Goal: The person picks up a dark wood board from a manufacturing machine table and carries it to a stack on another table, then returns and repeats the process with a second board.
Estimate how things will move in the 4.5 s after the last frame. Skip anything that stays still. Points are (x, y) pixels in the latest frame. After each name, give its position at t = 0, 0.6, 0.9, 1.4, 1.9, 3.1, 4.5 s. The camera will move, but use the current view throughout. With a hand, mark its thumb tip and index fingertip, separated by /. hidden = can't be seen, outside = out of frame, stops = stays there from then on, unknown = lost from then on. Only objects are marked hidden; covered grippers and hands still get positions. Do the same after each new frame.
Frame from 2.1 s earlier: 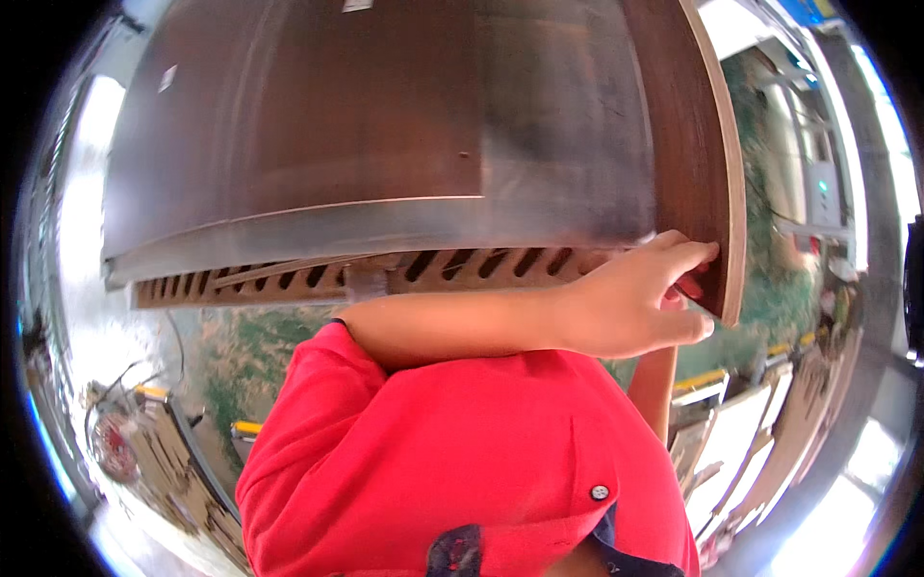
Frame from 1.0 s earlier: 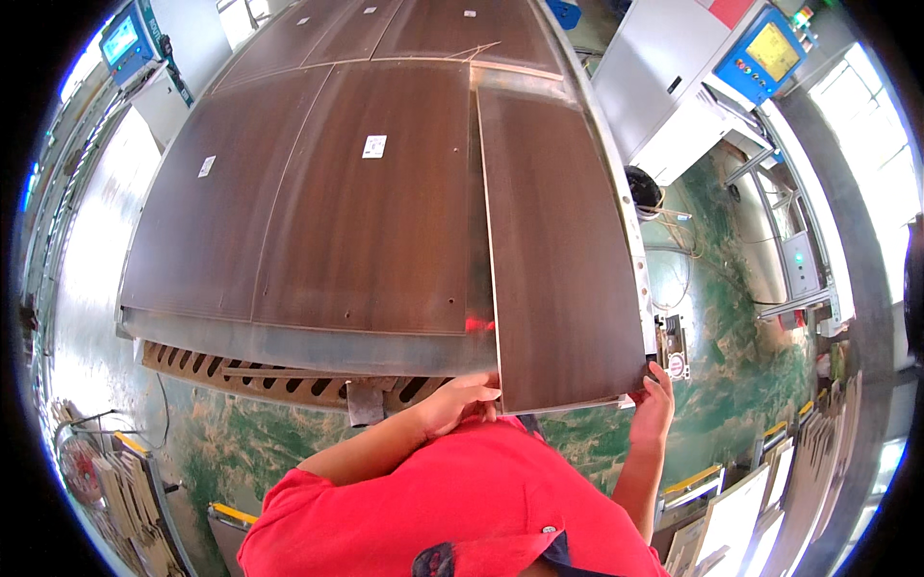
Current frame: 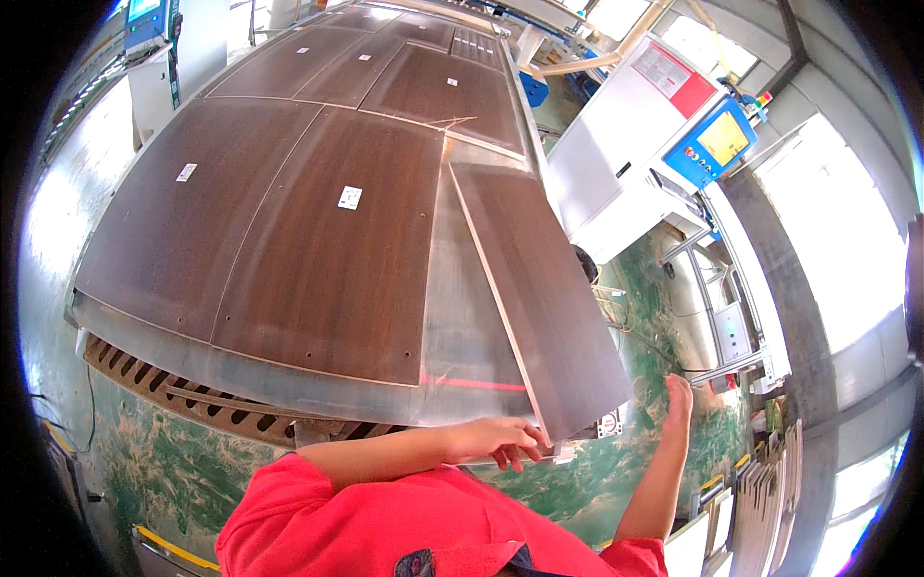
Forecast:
wide dark wood board with white label: (341, 234) (341, 234) (341, 234) (336, 238) (340, 242) (343, 318) (304, 470)
left hand: (530, 438)/(539, 437) (250, 345)/(222, 328) (253, 350)/(223, 332) (247, 349)/(219, 333) (250, 350)/(224, 336) (291, 464)/(300, 459) (273, 572)/(274, 560)
right hand: (669, 381)/(671, 374) (474, 395)/(481, 372) (413, 393)/(427, 353) (409, 384)/(423, 348) (426, 391)/(438, 359) (443, 471)/(438, 444) (434, 415)/(432, 403)

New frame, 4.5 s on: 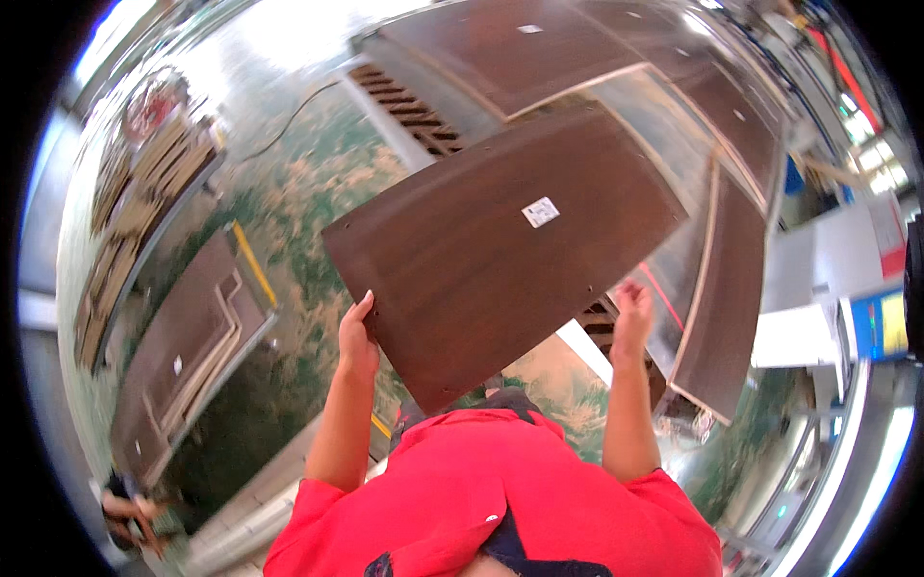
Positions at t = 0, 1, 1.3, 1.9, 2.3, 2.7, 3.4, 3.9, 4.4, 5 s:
wide dark wood board with white label: (498, 245) (465, 298) (428, 362) (346, 426) (290, 389) (248, 368) (183, 415) (168, 476) (160, 473) (159, 472)
left hand: (371, 294)/(380, 291) (369, 405)/(381, 405) (350, 475)/(361, 471) (332, 551)/(334, 544) (308, 536)/(316, 533) (271, 515)/(281, 508) (215, 532)/(228, 530) (224, 571)/(234, 568) (187, 556)/(201, 556) (170, 537)/(181, 540)
right hand: (620, 290)/(624, 283) (616, 150)/(605, 163) (554, 184)/(544, 196) (405, 235)/(403, 246) (307, 202)/(309, 217) (261, 197)/(265, 210) (165, 276)/(174, 281) (118, 371)/(127, 367) (122, 377)/(131, 371) (130, 395)/(139, 388)

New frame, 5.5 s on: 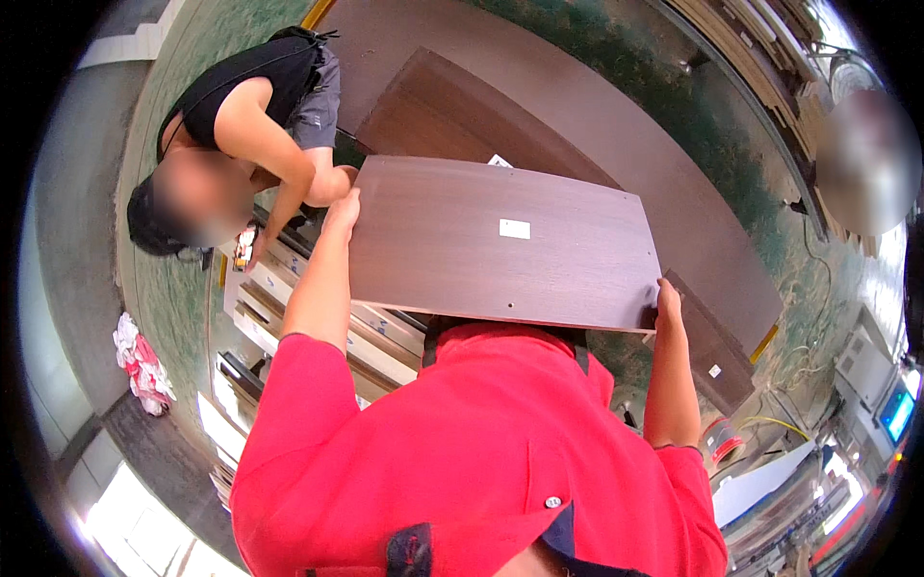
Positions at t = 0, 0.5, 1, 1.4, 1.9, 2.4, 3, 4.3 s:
wide dark wood board with white label: (502, 238) (488, 189) (494, 169) (494, 169) (494, 169) (494, 169) (494, 169) hidden
left hand: (355, 187)/(350, 199) (392, 95)/(375, 108) (408, 152)/(391, 140) (417, 260)/(413, 265) (437, 127)/(437, 131) (518, 247)/(511, 242) (628, 326)/(622, 320) (714, 385)/(712, 379)
right hand: (660, 276)/(656, 284) (618, 295)/(610, 302) (530, 294)/(546, 290) (555, 320)/(561, 317) (549, 352)/(549, 353) (567, 402)/(559, 401) (506, 374)/(502, 369) (659, 468)/(658, 466)

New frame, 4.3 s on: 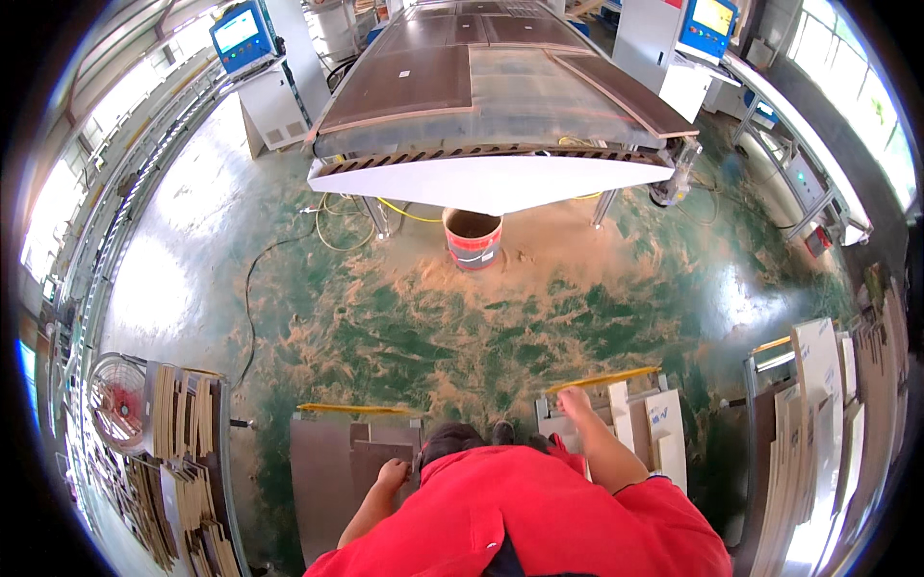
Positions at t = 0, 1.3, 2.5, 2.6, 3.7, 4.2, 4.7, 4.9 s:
narrow dark wood board: (624, 89) (624, 89) (608, 100) (607, 102) (623, 133) (615, 129) (486, 106) (403, 145)
left hand: (407, 467)/(407, 471) (449, 292)/(445, 295) (455, 258)/(451, 263) (456, 253)/(453, 260) (600, 140)/(602, 161) (608, 142)/(607, 156) (493, 125)/(499, 140) (413, 161)/(420, 168)
right hand: (557, 395)/(555, 400) (686, 162)/(683, 170) (624, 154)/(619, 157) (630, 158)/(625, 159) (704, 244)/(695, 250) (695, 235)/(688, 244) (609, 145)/(606, 155) (547, 121)/(545, 131)

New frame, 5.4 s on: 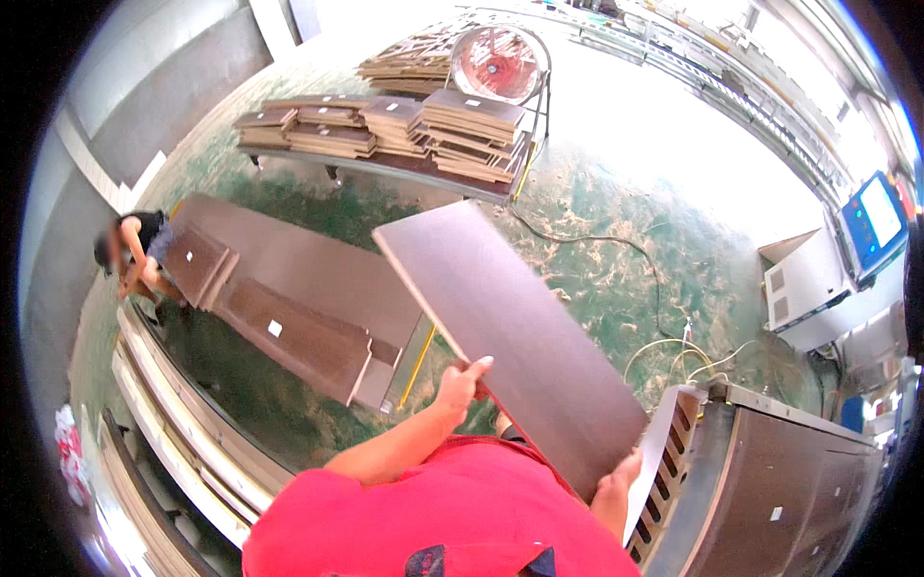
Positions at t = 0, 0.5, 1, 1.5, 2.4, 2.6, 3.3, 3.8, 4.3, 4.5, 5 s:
narrow dark wood board: (513, 339) (473, 323) (562, 267) (600, 234) (711, 194) (687, 159) (613, 75) (558, 38) (525, 46) (511, 34) (475, 26)
left hand: (488, 361)/(487, 368) (479, 290)/(476, 298) (564, 231)/(562, 239) (607, 194)/(605, 201) (576, 140)/(569, 145) (572, 122)/(569, 128) (565, 99)/(564, 103) (539, 66)/(542, 74) (520, 57)/(524, 58) (508, 38)/(509, 41) (512, 50)/(511, 56)
right hand: (636, 443)/(622, 433) (575, 352)/(578, 366) (644, 314)/(642, 322) (671, 265)/(663, 265) (722, 182)/(727, 188) (724, 162)/(727, 166) (628, 71)/(630, 71) (569, 23)/(570, 23) (537, 9)/(533, 10) outside (534, 34)/(535, 36)

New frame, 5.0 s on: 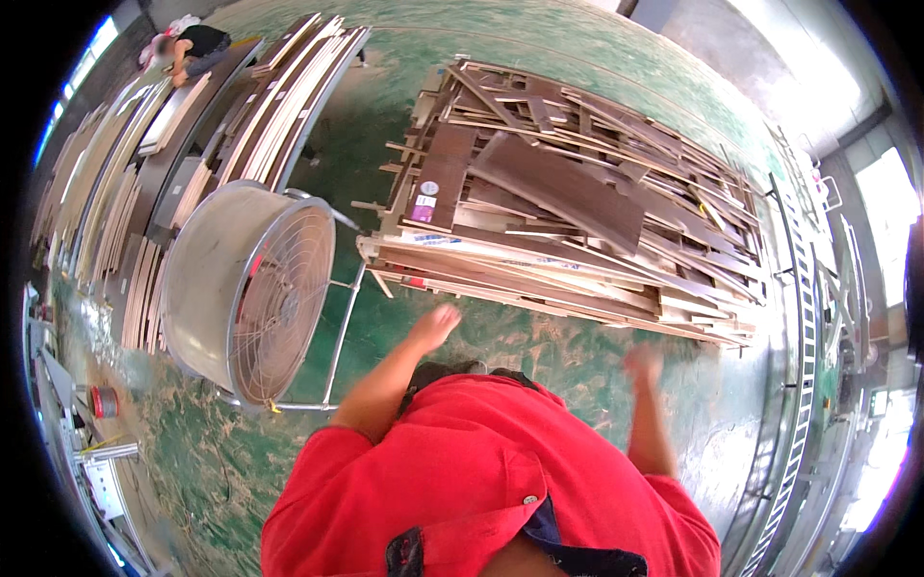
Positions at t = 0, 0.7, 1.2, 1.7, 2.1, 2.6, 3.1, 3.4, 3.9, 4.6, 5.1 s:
left hand: (457, 320)/(452, 321) (332, 430)/(337, 427) (305, 531)/(309, 526) (338, 548)/(340, 545) (291, 545)/(294, 543) (173, 513)/(177, 512) (169, 496)/(171, 495) (136, 451)/(139, 452) (79, 376)/(82, 376) (64, 360)/(65, 360) (46, 352)/(47, 351)
right hand: (641, 357)/(638, 360) (495, 327)/(492, 331) (306, 405)/(309, 401) (256, 437)/(259, 430) (189, 440)/(192, 440) (207, 429)/(213, 427) (113, 383)/(116, 384) (129, 374)/(131, 371) (115, 351)/(117, 353) (71, 314)/(72, 315) (84, 310)/(85, 309)

